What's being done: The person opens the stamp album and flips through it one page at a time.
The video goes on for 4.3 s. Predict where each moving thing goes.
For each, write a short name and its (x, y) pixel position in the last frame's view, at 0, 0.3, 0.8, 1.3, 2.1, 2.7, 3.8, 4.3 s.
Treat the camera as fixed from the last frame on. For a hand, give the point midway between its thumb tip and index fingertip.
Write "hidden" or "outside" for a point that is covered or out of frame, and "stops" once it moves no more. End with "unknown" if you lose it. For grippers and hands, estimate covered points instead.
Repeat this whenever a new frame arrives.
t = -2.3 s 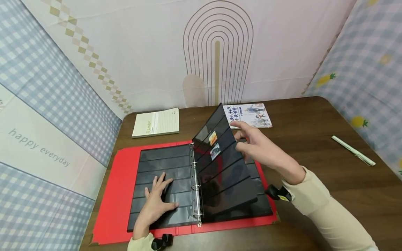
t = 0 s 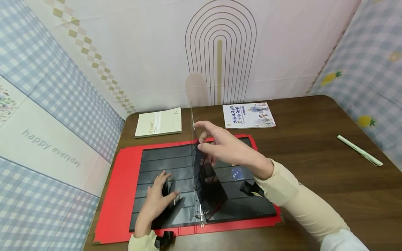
black album page with orange and grey stamps: (197, 170) (191, 172) (187, 172) (177, 174) (166, 178) (164, 182) (165, 185) (165, 186)
left hand: (177, 182) (175, 162) (179, 156) (164, 161) (139, 174) (137, 182) (142, 187) (142, 190)
right hand: (197, 136) (190, 141) (188, 151) (202, 147) (221, 141) (226, 138) (232, 139) (233, 142)

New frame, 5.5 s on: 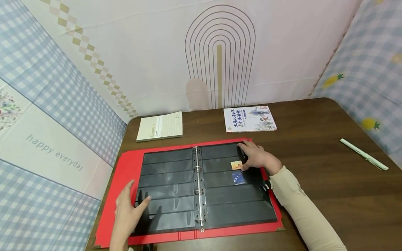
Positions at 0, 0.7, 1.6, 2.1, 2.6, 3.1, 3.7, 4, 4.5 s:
left hand: (144, 188) (167, 175) (181, 183) (183, 188) unknown

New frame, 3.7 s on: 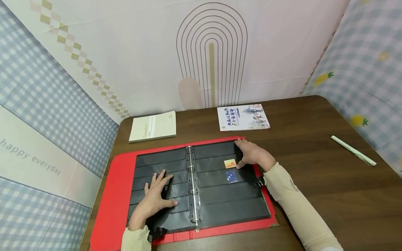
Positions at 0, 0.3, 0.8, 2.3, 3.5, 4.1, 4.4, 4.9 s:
black album page with yellow and navy stamps: (228, 183) (228, 183) (228, 182) (228, 178) (226, 174) (222, 172) (215, 171) (206, 172)
right hand: (236, 153) (236, 155) (237, 154) (246, 145) (242, 140) (231, 133) (223, 130) (206, 128)

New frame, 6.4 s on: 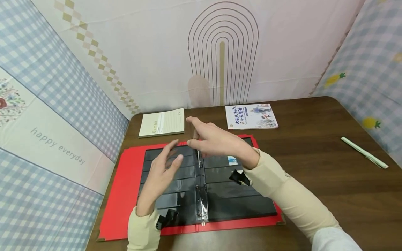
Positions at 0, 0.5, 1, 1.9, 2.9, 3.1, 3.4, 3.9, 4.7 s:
black album page with yellow and navy stamps: (193, 169) (189, 170) (181, 173) (168, 178) (164, 181) (163, 182) (163, 184) (164, 184) (166, 185)
left hand: (182, 149) (186, 146) (170, 152) (145, 167) (138, 174) (137, 177) (136, 180) (138, 183) (140, 187)
right hand: (187, 131) (187, 132) (200, 131) (221, 128) (234, 127) (236, 129) (238, 131) (238, 135) (240, 140)

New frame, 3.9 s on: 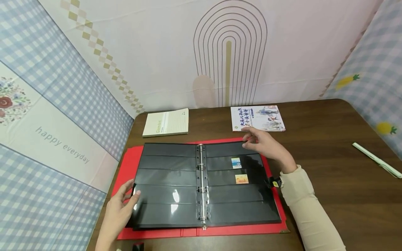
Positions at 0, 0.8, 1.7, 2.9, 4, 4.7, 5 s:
left hand: (139, 184) (142, 188) (148, 186) (181, 170) (187, 178) unknown
right hand: (243, 137) (245, 143) (249, 151) (249, 154) (249, 157) (250, 152) (251, 149)

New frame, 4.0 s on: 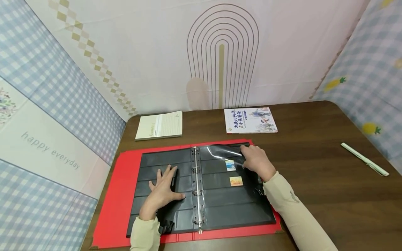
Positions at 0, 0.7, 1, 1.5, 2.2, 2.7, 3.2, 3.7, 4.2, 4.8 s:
black album page with light blue and orange stamps: (233, 185) (233, 185) (233, 184) (233, 182) (234, 181) (233, 177) (231, 175) (228, 173) (225, 171) (217, 169)
right hand: (244, 158) (244, 153) (245, 150) (253, 154) (256, 155) (252, 149) (247, 145) (242, 140) (238, 137) (225, 133)

